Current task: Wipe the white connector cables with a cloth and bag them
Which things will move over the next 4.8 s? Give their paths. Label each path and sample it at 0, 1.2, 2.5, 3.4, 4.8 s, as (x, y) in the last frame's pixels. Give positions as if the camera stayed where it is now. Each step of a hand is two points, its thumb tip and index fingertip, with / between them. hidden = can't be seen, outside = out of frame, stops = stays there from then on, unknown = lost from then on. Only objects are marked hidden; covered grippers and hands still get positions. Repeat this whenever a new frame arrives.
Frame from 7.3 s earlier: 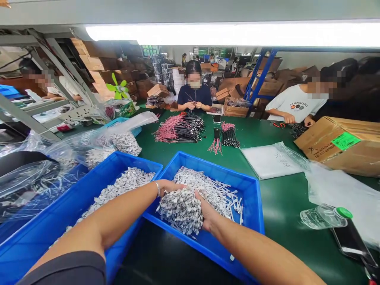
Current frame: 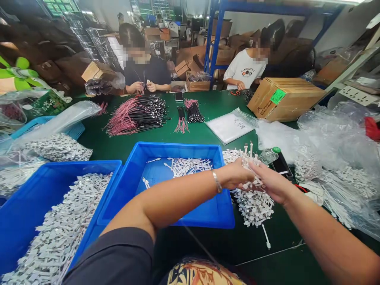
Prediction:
small bunch of white connector cables: (190, 166) (191, 172) (190, 189) (200, 184) hidden
left hand: (258, 185)/(248, 161) (216, 184)/(214, 166) (191, 188)/(189, 172) (198, 203)/(206, 174) (271, 171)/(261, 154)
right hand: (248, 163)/(245, 162) (220, 195)/(222, 182) stops

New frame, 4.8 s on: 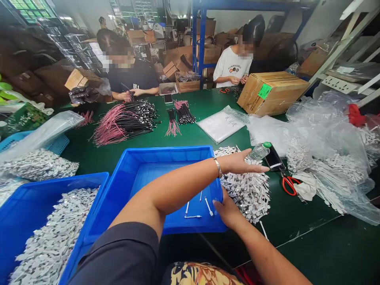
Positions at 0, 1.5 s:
left hand: (261, 170)/(251, 153) (187, 210)/(192, 202)

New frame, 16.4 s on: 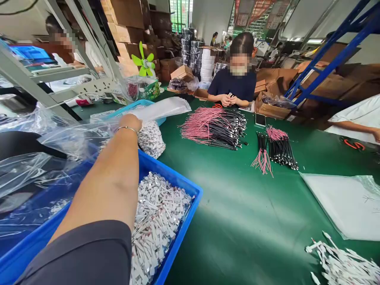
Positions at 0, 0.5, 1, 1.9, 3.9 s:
blue bin of white connector cables: (134, 226) (134, 226) (134, 226) (134, 226) (151, 232)
small clear bag of white connectors: hidden (170, 137) (311, 276) outside outside

